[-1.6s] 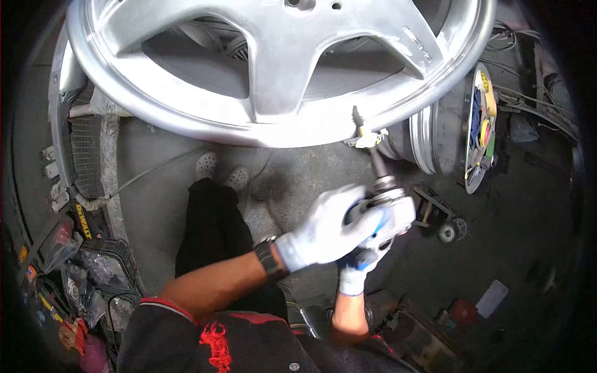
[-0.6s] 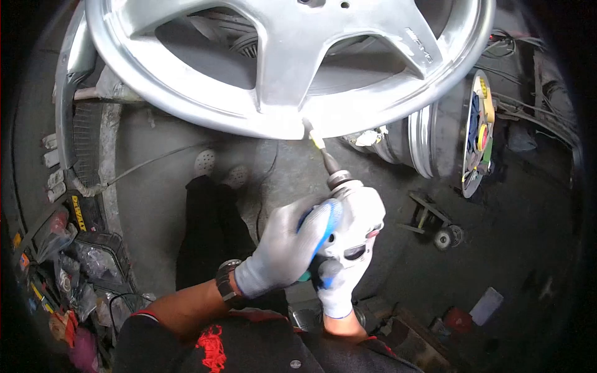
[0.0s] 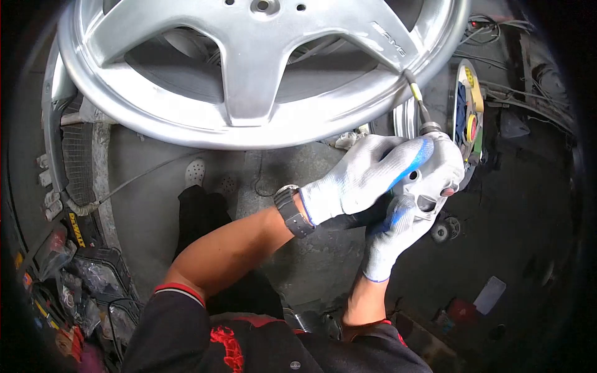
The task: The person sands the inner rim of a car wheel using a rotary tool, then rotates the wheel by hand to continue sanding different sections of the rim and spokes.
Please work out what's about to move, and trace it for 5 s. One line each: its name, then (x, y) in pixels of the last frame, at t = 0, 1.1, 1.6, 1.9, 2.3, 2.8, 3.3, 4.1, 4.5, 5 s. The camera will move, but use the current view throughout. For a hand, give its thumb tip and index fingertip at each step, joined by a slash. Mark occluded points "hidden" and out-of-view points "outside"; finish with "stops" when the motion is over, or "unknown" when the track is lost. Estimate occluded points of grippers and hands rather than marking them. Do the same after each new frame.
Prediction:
green and silver rotary grinder: (429, 182) (402, 206) (344, 231) (343, 226) (366, 219) (372, 217) (322, 233) (351, 218) (325, 227) (356, 212)
left hand: (392, 181)/(418, 145) (387, 185)/(381, 193) (320, 226)/(324, 206) (322, 214)/(325, 200) (346, 206)/(348, 193) (353, 206)/(351, 189) (299, 222)/(308, 205) (328, 209)/(335, 198) (304, 210)/(316, 196) (332, 205)/(338, 186)
right hand: (392, 187)/(434, 174) (379, 217)/(395, 196) (307, 245)/(344, 214) (329, 236)/(343, 205) (334, 230)/(371, 203) (352, 225)/(368, 203) (286, 253)/(317, 214) (327, 235)/(354, 203) (290, 247)/(329, 203) (327, 227)/(363, 198)

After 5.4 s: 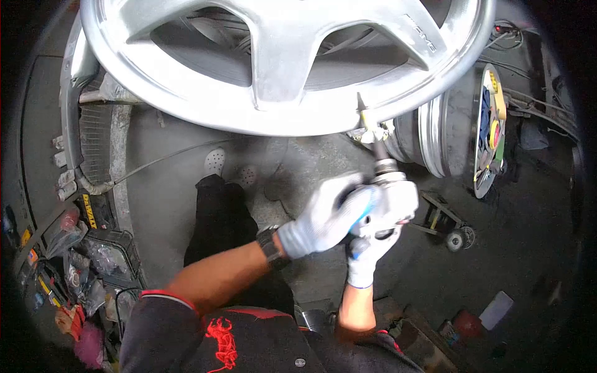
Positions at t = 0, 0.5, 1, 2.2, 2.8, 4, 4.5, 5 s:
green and silver rotary grinder: (385, 209) (356, 214) (349, 215) (347, 212) (352, 211) (362, 199) (365, 196) (351, 196)
left hand: (364, 193)/(369, 180) (332, 200)/(342, 187) (326, 198)/(338, 186) (325, 194)/(337, 183) (331, 196)/(341, 184) (334, 184)/(341, 177) (339, 180)/(342, 177) (326, 177)/(329, 185)
right hand: (352, 227)/(388, 195) (315, 238)/(361, 192) (309, 240)/(356, 191) (321, 224)/(353, 186) (321, 220)/(353, 190) (321, 222)/(362, 180) (316, 216)/(360, 177) (299, 227)/(356, 174)

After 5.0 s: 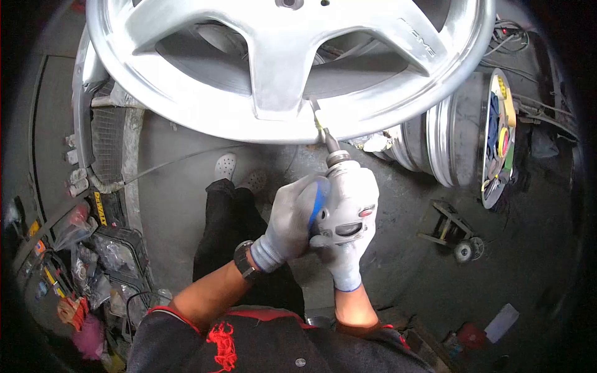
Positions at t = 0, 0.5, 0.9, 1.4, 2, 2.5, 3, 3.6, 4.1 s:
green and silver rotary grinder: (347, 205) (360, 201) (415, 189) (366, 205) (369, 214) (454, 298) (329, 325) (316, 326) (343, 320)
silver five-spoke car wheel: (285, 35) (285, 35) (285, 35) (285, 35) (285, 35) outside outside (359, 9) outside
left hand: (320, 185)/(326, 194) (336, 184)/(340, 182) (391, 194)/(398, 157) (345, 188)/(349, 188) (353, 193)/(353, 192) (121, 58)/(80, 51) (142, 59)/(131, 30) unknown
right hand: (295, 234)/(355, 183) (318, 217)/(358, 182) (377, 205)/(414, 174) (333, 211)/(366, 184) (345, 218)/(375, 189) (471, 323)/(474, 262) (324, 331)/(356, 296) (335, 349)/(336, 300) (332, 333)/(369, 288)

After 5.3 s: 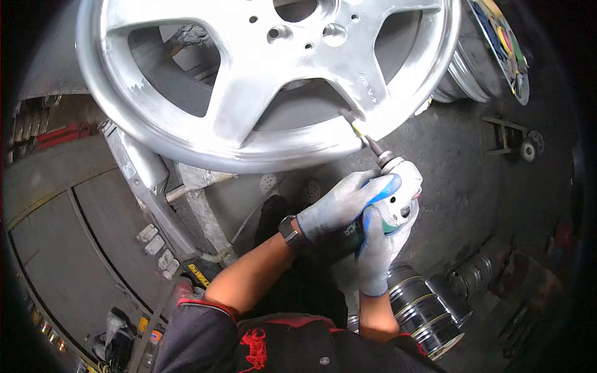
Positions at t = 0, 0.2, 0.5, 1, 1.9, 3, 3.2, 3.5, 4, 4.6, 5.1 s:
green and silver rotary grinder: (392, 203) (378, 206) (347, 213) (386, 208) (343, 215) (387, 214) (356, 221) (354, 224) (347, 229) (387, 224) (374, 225)
left hand: (390, 178)/(400, 183) (376, 183)/(386, 188) (334, 192)/(345, 196) (379, 187)/(386, 189) (330, 189)/(346, 197) (377, 187)/(379, 196) (349, 201)/(351, 203) (354, 215)/(346, 205) (342, 211)/(339, 211) (380, 206)/(383, 205) (366, 206)/(364, 210)
right hand: (365, 212)/(403, 184) (348, 216)/(392, 189) (310, 231)/(355, 197) (361, 215)/(394, 191) (306, 228)/(351, 197) (359, 218)/(394, 198) (326, 230)/(364, 206) (328, 236)/(351, 208) (315, 239)/(356, 216) (355, 232)/(393, 211) (343, 237)/(379, 210)

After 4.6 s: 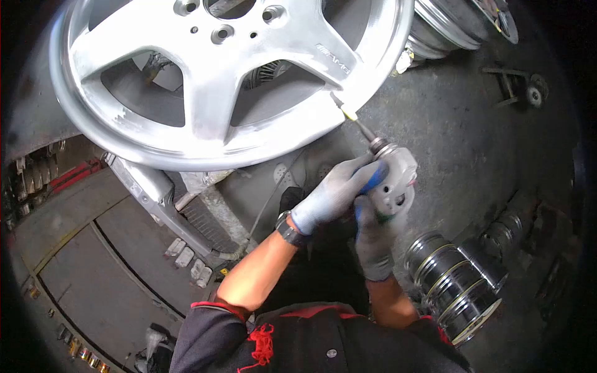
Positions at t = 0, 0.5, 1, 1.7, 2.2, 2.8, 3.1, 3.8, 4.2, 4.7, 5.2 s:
green and silver rotary grinder: (390, 186) (376, 190) (356, 214) (407, 174) (344, 216) (356, 207) (410, 171) (334, 195) (413, 168) (402, 171) (342, 180)
left hand: (376, 168)/(383, 168) (361, 172)/(363, 177) (332, 192)/(349, 184) (384, 160)/(402, 154) (314, 200)/(337, 192) (324, 190)/(350, 179) (389, 170)/(399, 145) (310, 185)/(328, 181) (393, 163)/(398, 145) (384, 170)/(384, 140) (324, 190)/(321, 167)
right hand: (355, 202)/(395, 172) (344, 209)/(379, 174) (317, 239)/(366, 193) (369, 194)/(420, 159) (308, 245)/(360, 191) (325, 234)/(362, 179) (373, 194)/(426, 155) (314, 227)/(336, 177) (390, 191)/(417, 149) (382, 194)/(406, 147) (331, 203)/(332, 164)

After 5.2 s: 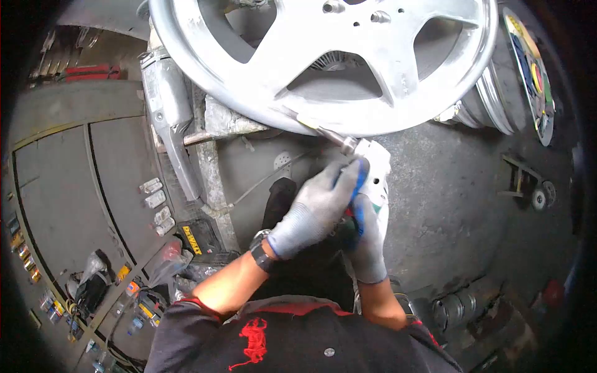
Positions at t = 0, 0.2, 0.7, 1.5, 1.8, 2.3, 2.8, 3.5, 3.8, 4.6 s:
green and silver rotary grinder: (369, 183) (378, 192) (402, 195) (356, 196) (411, 203) (371, 209) (417, 203) (355, 196) (414, 204) (367, 196)
left hand: (351, 184)/(356, 163) (356, 201)/(367, 171) (383, 179)/(389, 181) (343, 181)/(351, 177) (395, 182)/(398, 184) (361, 186)/(367, 180) (404, 189)/(414, 185) (336, 178)/(346, 178) (401, 189)/(411, 181) (359, 187)/(361, 178)
right hand: (354, 198)/(363, 165) (363, 204)/(370, 176) (386, 209)/(406, 178) (334, 216)/(368, 179) (378, 212)/(416, 186) (333, 223)/(375, 194) (383, 210)/(427, 186) (319, 218)/(366, 179) (382, 209)/(419, 191) (340, 210)/(367, 185)

